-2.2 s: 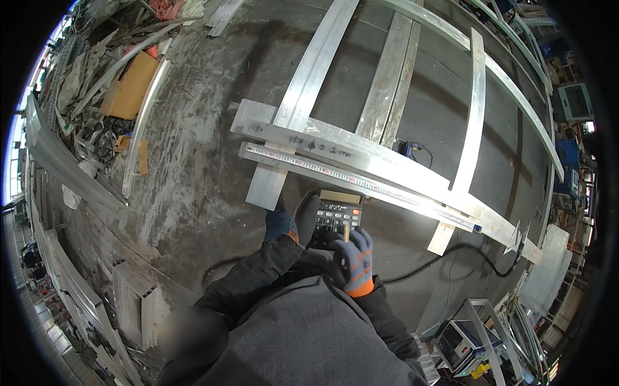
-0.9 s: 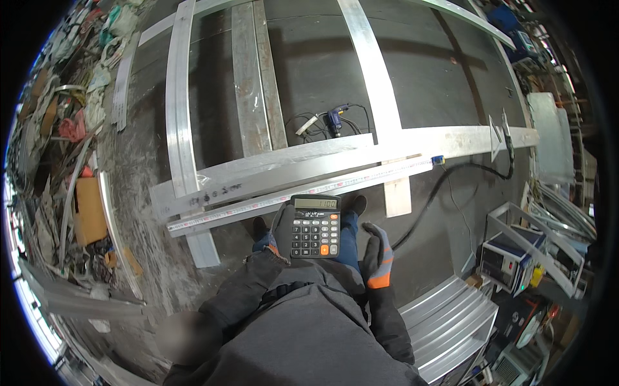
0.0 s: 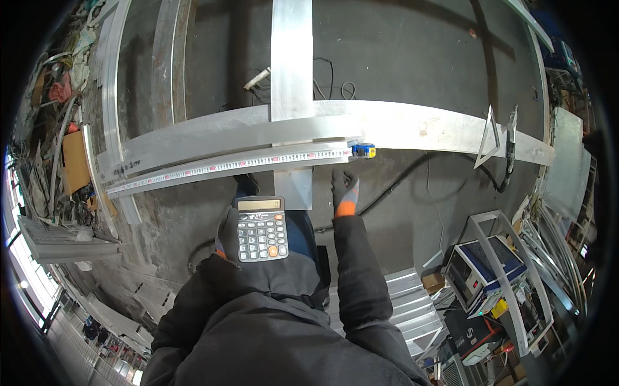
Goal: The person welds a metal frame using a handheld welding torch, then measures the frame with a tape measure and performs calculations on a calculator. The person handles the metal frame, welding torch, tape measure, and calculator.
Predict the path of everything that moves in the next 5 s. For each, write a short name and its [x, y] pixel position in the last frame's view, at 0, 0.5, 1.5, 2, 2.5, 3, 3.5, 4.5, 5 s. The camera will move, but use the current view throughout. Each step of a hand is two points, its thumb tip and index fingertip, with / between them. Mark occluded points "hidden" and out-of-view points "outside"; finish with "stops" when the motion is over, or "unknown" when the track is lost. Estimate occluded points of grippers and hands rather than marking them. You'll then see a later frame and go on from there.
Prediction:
black desktop calculator: [260, 230] [265, 231] [275, 220] [269, 228] [276, 222] [263, 226] [271, 224] stops
wooden pencil: hidden hidden [263, 254] [288, 258] [304, 242] [299, 244] [306, 248] [278, 257] [269, 250]
left hand: [235, 215]/[255, 210] [238, 214]/[260, 212] [242, 204]/[253, 194] [236, 208]/[254, 201] [240, 201]/[264, 195] [245, 210]/[264, 207] [242, 204]/[263, 201] [242, 208]/[257, 202] [243, 210]/[255, 201]
right hand: [337, 170]/[342, 174] [334, 153]/[334, 159] [267, 280]/[256, 266] [282, 276]/[273, 268] [288, 260]/[285, 250] [286, 261]/[283, 248] [292, 262]/[289, 252] [274, 279]/[265, 267] [271, 274]/[257, 261]

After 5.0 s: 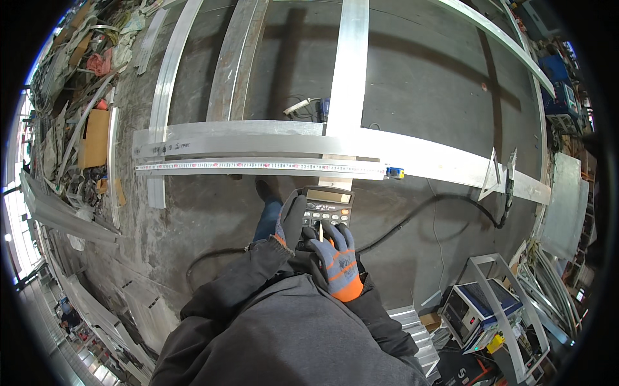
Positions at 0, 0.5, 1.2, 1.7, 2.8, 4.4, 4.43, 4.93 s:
black desktop calculator: [326, 213] [324, 218] [326, 218] [328, 213] [324, 215] [323, 214] [322, 214] [302, 222]
wooden pencil: [321, 234] [378, 231] [360, 227] [321, 236] [372, 229] [364, 233] [364, 233] hidden
left hand: [302, 197]/[311, 193] [298, 194]/[313, 193] [301, 195]/[314, 192] [305, 195]/[313, 191] [302, 192]/[325, 194] [296, 194]/[307, 193] [297, 194]/[308, 193] [274, 205]/[282, 201]
right hand: [317, 259]/[310, 241] [363, 240]/[362, 231] [341, 245]/[343, 233] [316, 261]/[311, 243] [360, 241]/[355, 229] [344, 237]/[351, 231] [345, 237]/[351, 231] [344, 231]/[341, 228]

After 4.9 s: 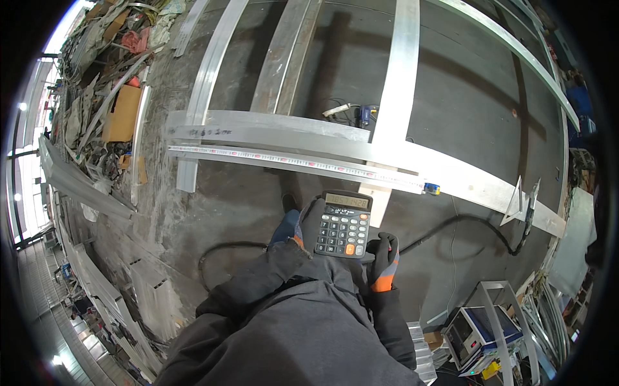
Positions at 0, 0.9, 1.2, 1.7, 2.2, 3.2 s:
black desktop calculator: [343, 225] [184, 231] [181, 218] [176, 183] [172, 180] [169, 181]
wooden pencil: hidden hidden hidden [192, 146] [195, 146] [185, 162]
left hand: [318, 204]/[326, 201] [174, 222]/[185, 215] [170, 211]/[179, 205] [173, 173]/[176, 161] [171, 169]/[177, 156] [168, 171]/[176, 163]
right hand: [382, 239]/[378, 236] [247, 204]/[248, 209] [214, 182]/[215, 185] [191, 155]/[188, 147] [193, 157]/[190, 148] [184, 161]/[189, 158]

